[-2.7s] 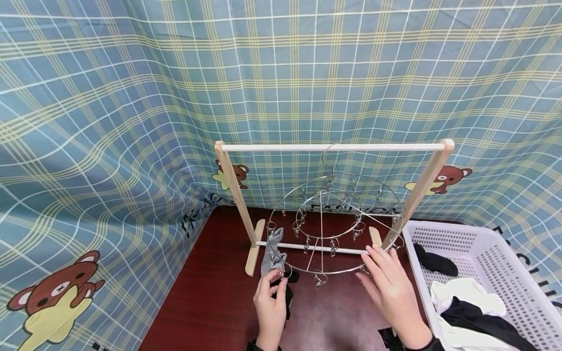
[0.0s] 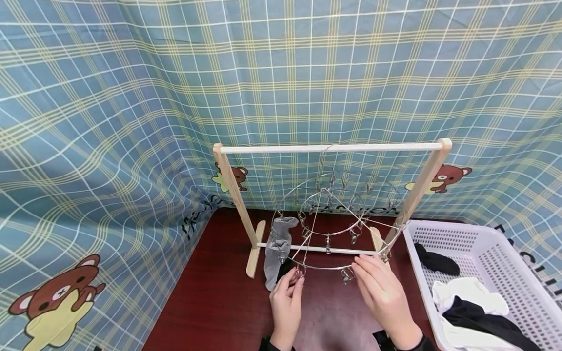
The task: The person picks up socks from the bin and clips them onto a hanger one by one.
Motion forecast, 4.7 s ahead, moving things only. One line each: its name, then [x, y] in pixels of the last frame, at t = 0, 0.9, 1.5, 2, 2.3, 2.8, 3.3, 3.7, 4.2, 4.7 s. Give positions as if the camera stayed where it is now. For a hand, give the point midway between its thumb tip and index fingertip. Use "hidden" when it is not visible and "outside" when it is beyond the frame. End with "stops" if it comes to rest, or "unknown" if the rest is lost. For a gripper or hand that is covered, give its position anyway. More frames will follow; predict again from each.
black sock: [436, 261] [436, 261] [436, 261] [436, 261] [422, 261] [423, 263] [425, 251] [430, 245] [423, 247] [418, 257]
right hand: [358, 271] [434, 265] [438, 220] [430, 247] [422, 261] [427, 264] [437, 243] [444, 238] [440, 252] [429, 270]

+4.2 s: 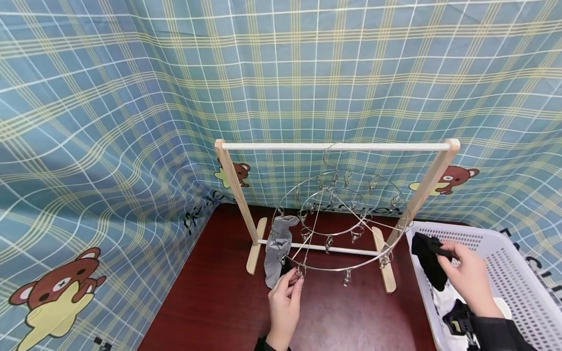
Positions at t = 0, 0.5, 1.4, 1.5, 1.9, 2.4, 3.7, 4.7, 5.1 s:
black sock: [429, 258] [424, 272] [393, 283] [381, 296] [352, 294] [324, 299] [319, 304] [305, 298] [304, 296]
right hand: [443, 254] [431, 272] [394, 288] [385, 286] [351, 284] [326, 291] [315, 284] [317, 289] [341, 272]

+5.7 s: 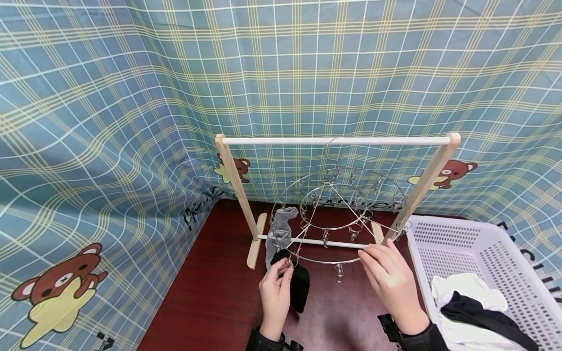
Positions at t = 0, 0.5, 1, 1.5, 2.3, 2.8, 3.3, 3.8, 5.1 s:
black sock: [299, 289] [297, 286] [283, 255] stops
white sock: [453, 287] [453, 287] [453, 287] [453, 287] [453, 287] [453, 287] [453, 287] [453, 287] [442, 281]
left hand: [290, 265] [285, 266] [303, 268] [310, 266] [308, 265] [305, 263] [309, 263] stops
right hand: [362, 256] [353, 259] [339, 263] [331, 268] [360, 256] [432, 254] [446, 245] [430, 265] [450, 273]

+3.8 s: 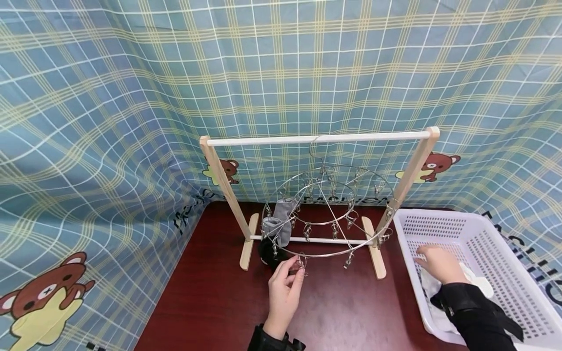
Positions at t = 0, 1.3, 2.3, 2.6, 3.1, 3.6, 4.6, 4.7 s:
white sock: [430, 280] [425, 275] [404, 256] [391, 269] [371, 277] [321, 288] [307, 287] [307, 288]
right hand: [418, 258] [437, 265] [421, 247] [403, 264] [379, 268] [328, 276] [314, 277] [313, 277]

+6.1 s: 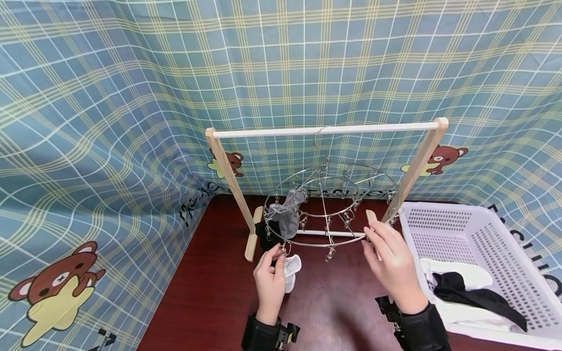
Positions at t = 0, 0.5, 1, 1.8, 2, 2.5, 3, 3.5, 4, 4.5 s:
white sock: [291, 271] [284, 267] [287, 262] [271, 252] stops
left hand: [282, 252] [276, 248] [277, 253] [304, 257] [304, 260] [300, 261] [300, 260] stops
right hand: [366, 237] [363, 240] [350, 245] [340, 250] [341, 250] [349, 246] [363, 243] [399, 238] [428, 239] [425, 237]

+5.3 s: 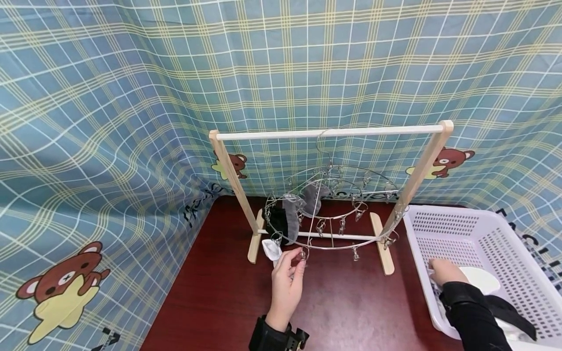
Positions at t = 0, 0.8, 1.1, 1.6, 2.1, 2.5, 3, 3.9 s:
white sock: [472, 279] [440, 271] [444, 263] [430, 262] [399, 284] [373, 285] [334, 294] [317, 290]
right hand: [435, 275] [451, 261] [459, 250] [447, 239] [406, 265] [381, 268] [337, 275] [319, 273]

